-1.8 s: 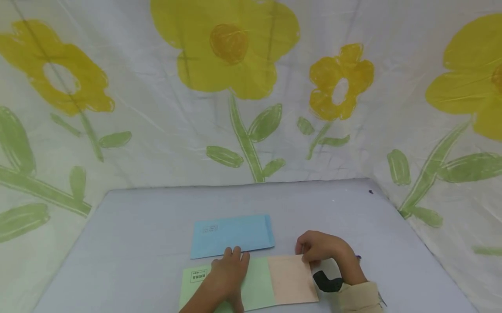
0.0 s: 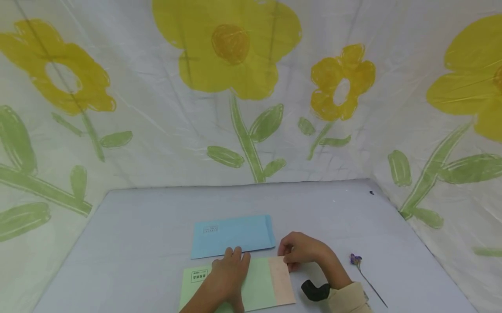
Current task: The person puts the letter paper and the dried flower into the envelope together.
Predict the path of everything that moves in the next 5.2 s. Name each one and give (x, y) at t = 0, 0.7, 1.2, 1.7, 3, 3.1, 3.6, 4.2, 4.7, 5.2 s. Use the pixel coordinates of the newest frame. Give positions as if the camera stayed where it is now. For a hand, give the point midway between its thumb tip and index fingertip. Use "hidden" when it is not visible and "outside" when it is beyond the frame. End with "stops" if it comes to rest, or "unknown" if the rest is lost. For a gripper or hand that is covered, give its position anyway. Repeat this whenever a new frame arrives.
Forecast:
right hand: (280, 261) (272, 261) (271, 266) (275, 260) (272, 262) (272, 261) (273, 255) (268, 257) (319, 245) (348, 255)

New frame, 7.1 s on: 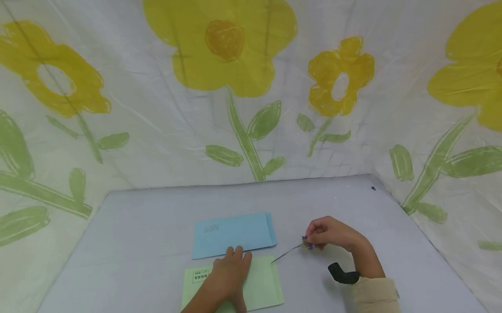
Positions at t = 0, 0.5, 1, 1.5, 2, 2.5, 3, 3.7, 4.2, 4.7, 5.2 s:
dried purple flower: (296, 248) (296, 255) (287, 263) (283, 268) (279, 272) (278, 278) (276, 281) (275, 280) hidden hidden hidden
right hand: (305, 240) (307, 246) (294, 257) (285, 264) (279, 268) (279, 273) (274, 274) (269, 264) (266, 251) (259, 250) (261, 252)

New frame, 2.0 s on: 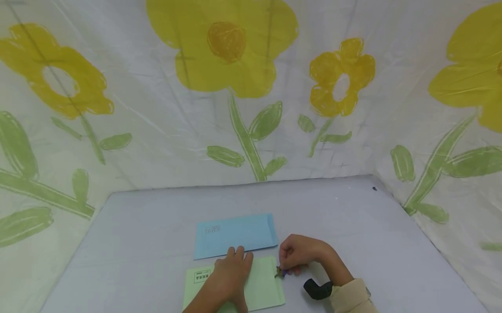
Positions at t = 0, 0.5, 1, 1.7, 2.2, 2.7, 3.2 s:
right hand: (280, 268) (281, 273) (276, 274) (271, 264) (268, 252) (261, 250) (262, 252)

